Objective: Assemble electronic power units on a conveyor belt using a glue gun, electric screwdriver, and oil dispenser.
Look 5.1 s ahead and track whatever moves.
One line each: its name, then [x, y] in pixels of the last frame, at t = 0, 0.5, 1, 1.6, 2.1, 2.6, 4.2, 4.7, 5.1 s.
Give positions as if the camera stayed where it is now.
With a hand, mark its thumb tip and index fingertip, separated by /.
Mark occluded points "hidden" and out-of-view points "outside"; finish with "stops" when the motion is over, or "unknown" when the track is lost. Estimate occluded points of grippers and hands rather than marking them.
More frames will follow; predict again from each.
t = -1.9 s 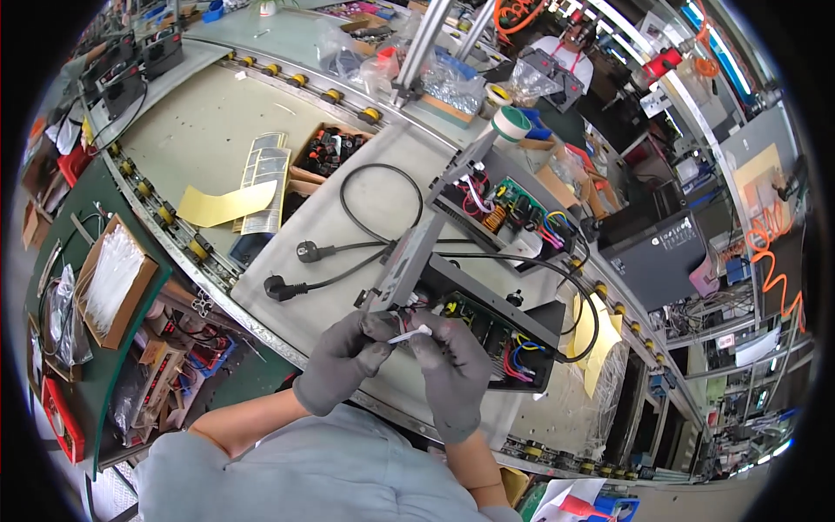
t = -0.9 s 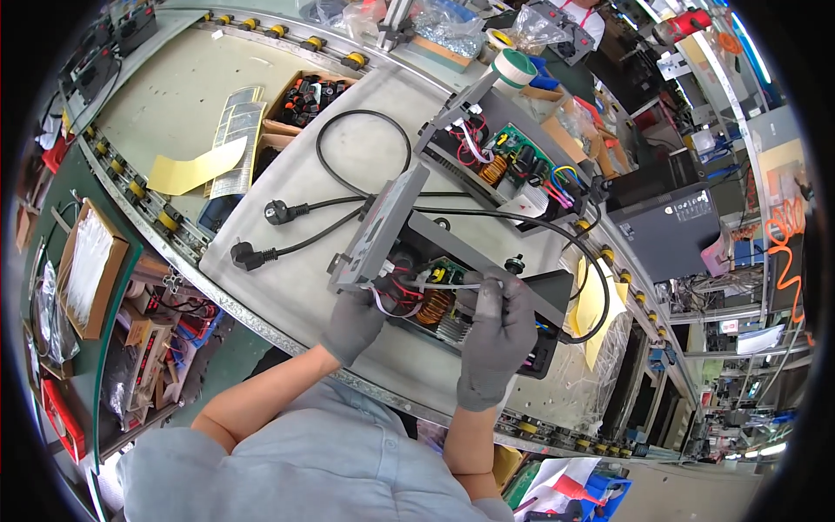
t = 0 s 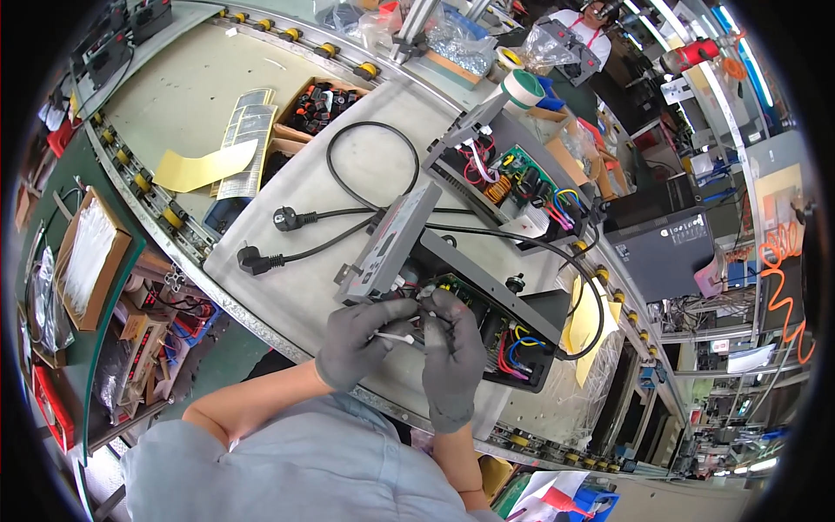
white cable tie: [424, 296] [426, 291] [412, 322] [394, 352] stops
white cable tie: [394, 337] [399, 325] [387, 342] [399, 324] [558, 208] [512, 152] [493, 159] [495, 158] hidden
left hand: [402, 332]/[410, 309] [410, 333]/[413, 314] [405, 341]/[400, 322] [399, 339]/[393, 325] [382, 180]/[384, 161] [449, 171]/[450, 174] [486, 169]/[485, 160] stops
right hand: [435, 321]/[436, 297] [443, 318]/[446, 288] [422, 333]/[424, 316] [465, 368]/[477, 345] [633, 226]/[616, 220] [536, 148]/[528, 150] [504, 161]/[499, 145] [503, 158]/[500, 145] [498, 165]/[496, 151]

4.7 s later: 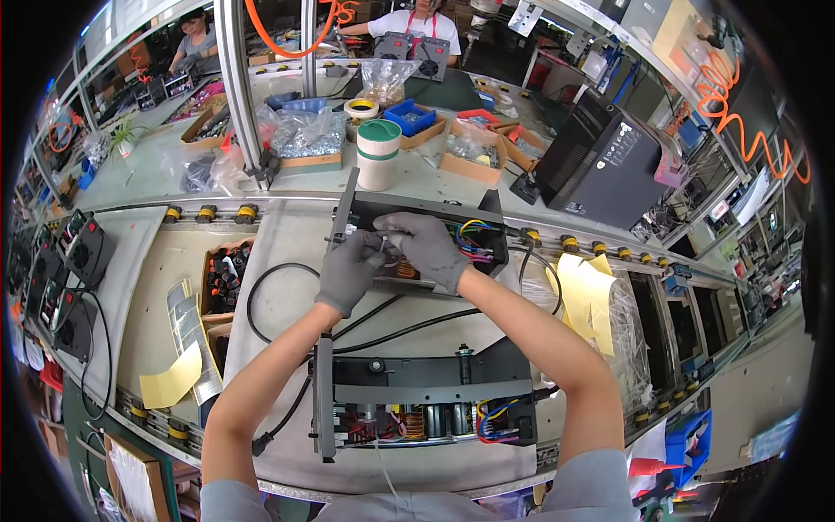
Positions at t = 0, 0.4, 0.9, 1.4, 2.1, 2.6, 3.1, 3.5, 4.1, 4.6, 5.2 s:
white cable tie: [384, 239] hidden hidden hidden hidden hidden hidden hidden hidden [375, 259] [362, 260]
orange-handled cutting pliers: hidden hidden hidden hidden hidden outside outside outside [469, 290] [396, 240] [387, 255]
left hand: [382, 256]/[378, 248] [384, 254]/[379, 247] [371, 260]/[372, 248] [370, 266]/[363, 259] [369, 255]/[365, 252] [330, 241]/[332, 237] [338, 200]/[343, 191] [490, 326]/[510, 282] [454, 268]/[450, 253] [365, 277]/[370, 269] [348, 263]/[355, 263]
right hand: [390, 236]/[380, 224] [390, 244]/[381, 232] [382, 258]/[381, 255] [380, 249]/[380, 248] [378, 256]/[379, 249] [655, 488]/[663, 480] outside outside [452, 279]/[458, 229] [428, 238]/[417, 220] [416, 258]/[413, 239]

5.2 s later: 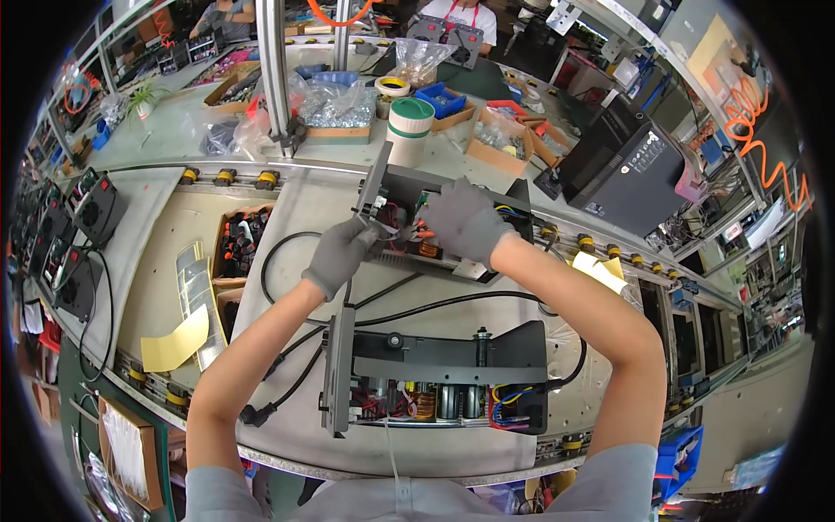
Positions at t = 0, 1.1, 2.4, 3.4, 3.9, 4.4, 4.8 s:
white cable tie: [391, 450] [391, 430] hidden hidden hidden hidden hidden
orange-handled cutting pliers: [416, 231] hidden outside outside stops
strip of barcode labels: [561, 386] [561, 386] [561, 386] [520, 360] [592, 371] [585, 389] [575, 387]
gray open power unit with cord: [436, 378] [436, 378] [403, 390] [382, 377] [371, 383] stops
left hand: [374, 236]/[381, 237] [385, 463]/[404, 446] [533, 389]/[531, 369] [491, 409]/[488, 384] [546, 429]/[552, 403] [580, 424]/[571, 379] [555, 372]/[558, 357]
right hand: [442, 238]/[442, 219] [399, 395]/[400, 394] outside [554, 385]/[552, 374] [618, 384]/[607, 385] [617, 409]/[602, 395] [648, 410]/[663, 393]

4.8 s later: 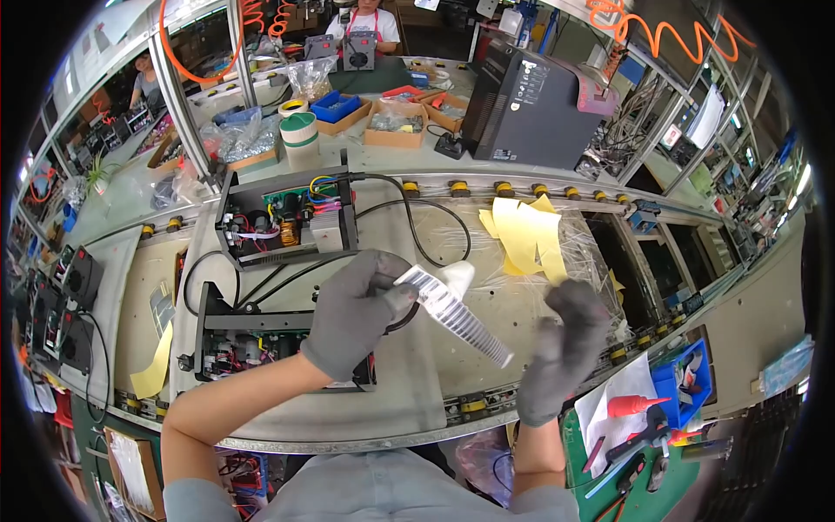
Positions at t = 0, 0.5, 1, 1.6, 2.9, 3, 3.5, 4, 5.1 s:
strip of barcode labels: [447, 308] [425, 227] [419, 221] [459, 209] [369, 225] stops
gray open power unit with cord: [287, 218] [287, 218] [287, 218] [299, 204] [304, 233] [303, 234] [300, 235] [298, 237] [294, 240]
left hand: [407, 292]/[405, 277] [418, 243]/[416, 239] [412, 234]/[413, 237] [377, 215]/[361, 191] [352, 258]/[364, 199] stops
right hand: [538, 310]/[555, 287] [427, 238]/[423, 221] [422, 225]/[421, 223] [455, 210]/[451, 214] [365, 215]/[357, 220] stops

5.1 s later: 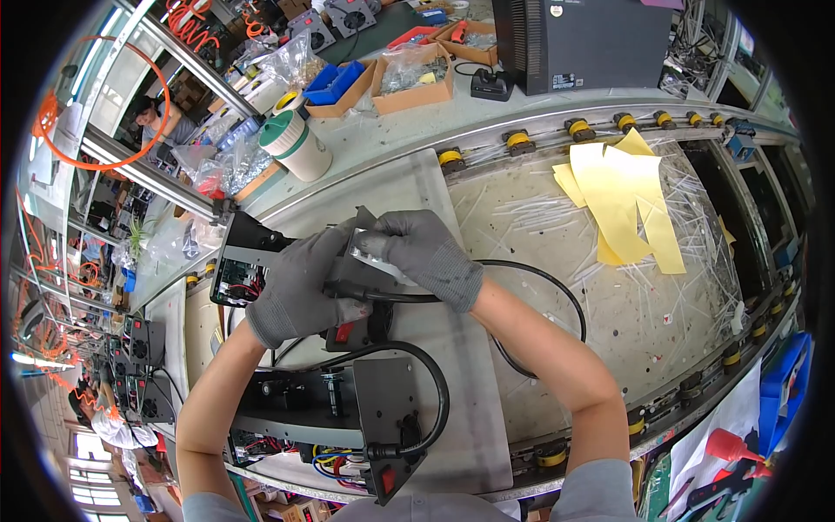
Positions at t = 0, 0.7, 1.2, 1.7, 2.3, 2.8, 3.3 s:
strip of barcode labels: [374, 256] [396, 337] [391, 392] [382, 425] [398, 413] [388, 413] [385, 415]
left hand: [362, 313]/[357, 222] [404, 378]/[381, 330] [379, 401]/[371, 395] [422, 461]/[434, 437] [401, 479]/[352, 396] [404, 490]/[359, 397] [402, 491]/[359, 401]
right hand: [360, 244]/[366, 248] [381, 339]/[405, 337] [385, 393]/[377, 373] [371, 412]/[363, 400] [390, 409]/[389, 403] [376, 410]/[381, 406] [375, 413]/[383, 406]

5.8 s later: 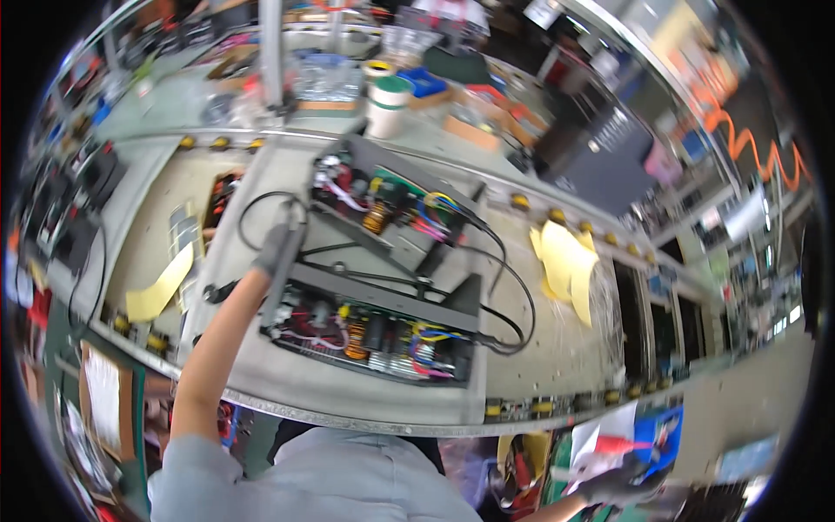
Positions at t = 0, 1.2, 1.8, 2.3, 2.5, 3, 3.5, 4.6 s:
gray open power unit with cord: [389, 206] [424, 220] [401, 217] [401, 217] [401, 217] [401, 217] [442, 227] [449, 228]
gray open power unit with cord: [370, 322] [422, 331] [415, 327] [406, 328] stops
black and orange knob: hidden hidden hidden hidden [230, 200] [234, 195] [327, 198] [353, 216]
left hand: [281, 227]/[282, 221] [360, 200]/[358, 201] [230, 202]/[229, 190] [235, 208]/[236, 196] [231, 197]/[230, 188] [226, 184]/[231, 180] [314, 196]/[326, 191] [347, 214]/[361, 210]
right hand: [650, 457]/[665, 461] [502, 269]/[516, 240] [322, 335]/[311, 334] [325, 337]/[312, 336] [326, 297]/[311, 292] [502, 215]/[496, 210] [531, 209]/[528, 202] [534, 207]/[531, 202]

